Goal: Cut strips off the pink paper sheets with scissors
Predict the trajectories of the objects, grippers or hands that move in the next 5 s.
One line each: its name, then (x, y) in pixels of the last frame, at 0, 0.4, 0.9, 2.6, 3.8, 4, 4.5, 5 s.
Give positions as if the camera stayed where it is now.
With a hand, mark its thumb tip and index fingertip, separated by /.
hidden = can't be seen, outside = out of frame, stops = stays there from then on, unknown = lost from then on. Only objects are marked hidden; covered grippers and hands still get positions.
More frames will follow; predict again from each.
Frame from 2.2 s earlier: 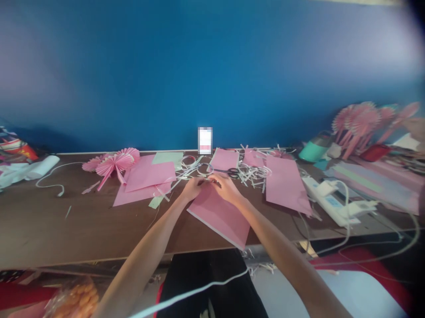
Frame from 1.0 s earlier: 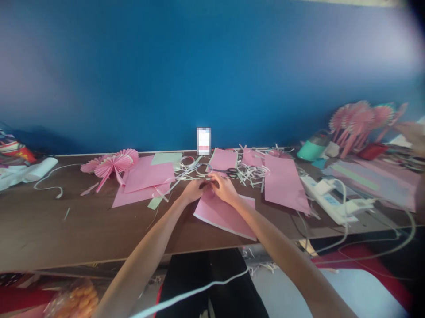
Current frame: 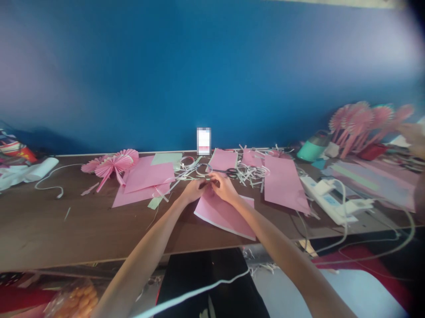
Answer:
pink paper sheet: (224, 212) (224, 212) (224, 211) (199, 167) (228, 210) (225, 217) (225, 209) (225, 210)
left hand: (208, 185)/(210, 186) (209, 185)/(210, 187) (208, 185)/(210, 186) (172, 170)/(174, 168) (194, 170)/(201, 176) (208, 183)/(208, 187) stops
right hand: (214, 184)/(208, 176) (215, 183)/(209, 174) (214, 183)/(210, 172) (257, 165)/(262, 158) (219, 184)/(217, 185) (214, 191)/(215, 191) (214, 183)/(211, 182) (213, 184)/(209, 179)

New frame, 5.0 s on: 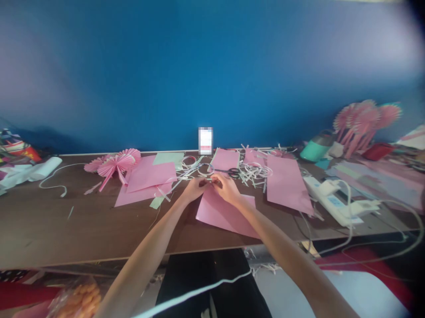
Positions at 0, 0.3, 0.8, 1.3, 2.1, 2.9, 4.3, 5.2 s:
right hand: (215, 184)/(210, 179) (216, 183)/(211, 179) (215, 183)/(210, 177) (215, 182)/(211, 176) (216, 183)/(211, 173) stops

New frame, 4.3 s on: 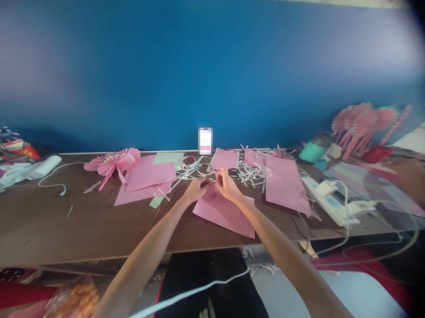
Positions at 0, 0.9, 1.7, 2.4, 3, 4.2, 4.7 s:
pink paper sheet: (224, 209) (223, 211) (224, 212) (224, 213) (224, 214) (206, 179) (202, 169)
white tape backing strip: hidden hidden hidden hidden hidden (239, 165) (248, 169)
left hand: (209, 185)/(210, 187) (209, 185)/(212, 185) (209, 185)/(210, 187) (209, 185)/(211, 186) (210, 186)/(212, 188) (183, 172)/(185, 172) (176, 171)/(178, 170)
right hand: (219, 182)/(215, 172) (215, 183)/(212, 171) (215, 184)/(211, 170) (214, 184)/(214, 169) (215, 184)/(213, 170) (262, 168)/(273, 162) (267, 169)/(275, 160)

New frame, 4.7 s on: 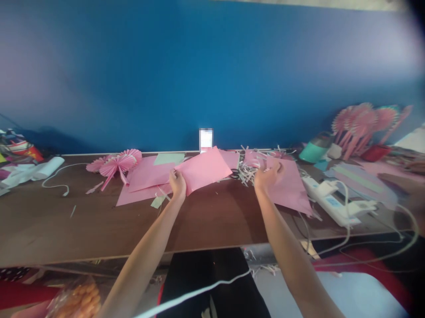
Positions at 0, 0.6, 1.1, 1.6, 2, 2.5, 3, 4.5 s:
pink paper sheet: (203, 170) (222, 203) (218, 203) (211, 200) (225, 203) (225, 203) (221, 204) (221, 204)
light green paper strip: (196, 164) (196, 164) (196, 164) (197, 162) (197, 160) (197, 158) (216, 169) (213, 177)
left hand: (177, 171)/(179, 170) (203, 180)/(204, 182) (198, 176)/(198, 178) (202, 159)/(199, 159) (199, 160)/(200, 161) (194, 158)/(195, 161) (207, 172)/(206, 174) (203, 176)/(205, 175)
right hand: (267, 169)/(275, 160) (238, 166)/(229, 171) (220, 190)/(218, 187) (219, 188)/(218, 184) (221, 187)/(213, 187) (225, 185)/(216, 187) (218, 179)/(217, 170) (229, 173)/(224, 179)

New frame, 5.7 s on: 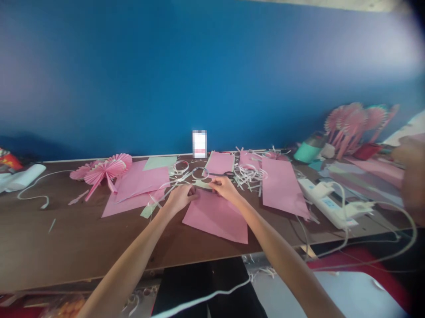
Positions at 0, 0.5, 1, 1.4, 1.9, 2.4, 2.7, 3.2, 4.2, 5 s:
pink paper sheet: (216, 216) (216, 216) (216, 216) (216, 216) (216, 216) (208, 223) (209, 213) stops
light green paper strip: (203, 185) (205, 187) (207, 175) (211, 178) (215, 192) (201, 191) (201, 187) (198, 186) (197, 189) (198, 190)
left hand: (199, 195)/(194, 194) (200, 195)/(197, 191) (198, 188)/(197, 187) (203, 185)/(207, 178) (194, 179)/(198, 178) (188, 184)/(187, 179) (190, 181)/(188, 176) (183, 184)/(183, 182) (182, 187)/(181, 186) (181, 189)/(184, 187)
right hand: (210, 184)/(212, 188) (211, 186)/(213, 192) (214, 178)/(213, 182) (218, 176)/(217, 178) (218, 177)/(214, 186) (207, 195)/(207, 194) (210, 193)/(213, 193) (211, 187)/(213, 190) (211, 189)/(212, 192) (211, 191)/(212, 192)

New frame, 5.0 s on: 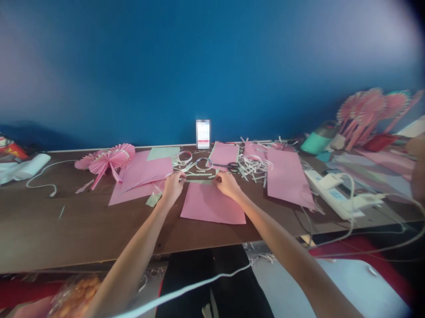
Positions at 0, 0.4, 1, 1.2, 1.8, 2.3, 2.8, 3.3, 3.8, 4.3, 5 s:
pink paper sheet: (213, 202) (213, 202) (213, 202) (213, 203) (210, 207) (207, 203) (191, 224) (193, 216) (183, 216) (184, 218) (184, 220)
light green paper strip: (201, 181) (202, 182) (205, 183) (205, 183) (203, 183) (202, 174) (200, 192) (202, 188) (204, 191) (206, 194) (208, 196)
black scissors: (228, 166) (228, 166) (228, 166) (228, 166) (228, 166) (228, 166) (226, 166) (226, 163) (227, 177) (223, 182) (221, 184)
left hand: (184, 180)/(187, 178) (187, 184)/(194, 186) (197, 189)/(201, 191) (199, 192)/(201, 192) (198, 186)/(198, 185) (192, 174)/(188, 180) (197, 189)/(189, 190) (194, 179)/(195, 184) (201, 184)/(201, 185) (205, 186)/(204, 186) (206, 186)/(205, 188)
right hand: (214, 181)/(215, 183) (215, 182)/(214, 181) (214, 182)/(214, 179) (213, 182)/(213, 181) (212, 184)/(214, 184) (212, 180)/(210, 174) (233, 169)/(228, 165) (236, 170)/(231, 164) (229, 184)/(222, 176) (232, 189)/(223, 185) (234, 189)/(222, 186)

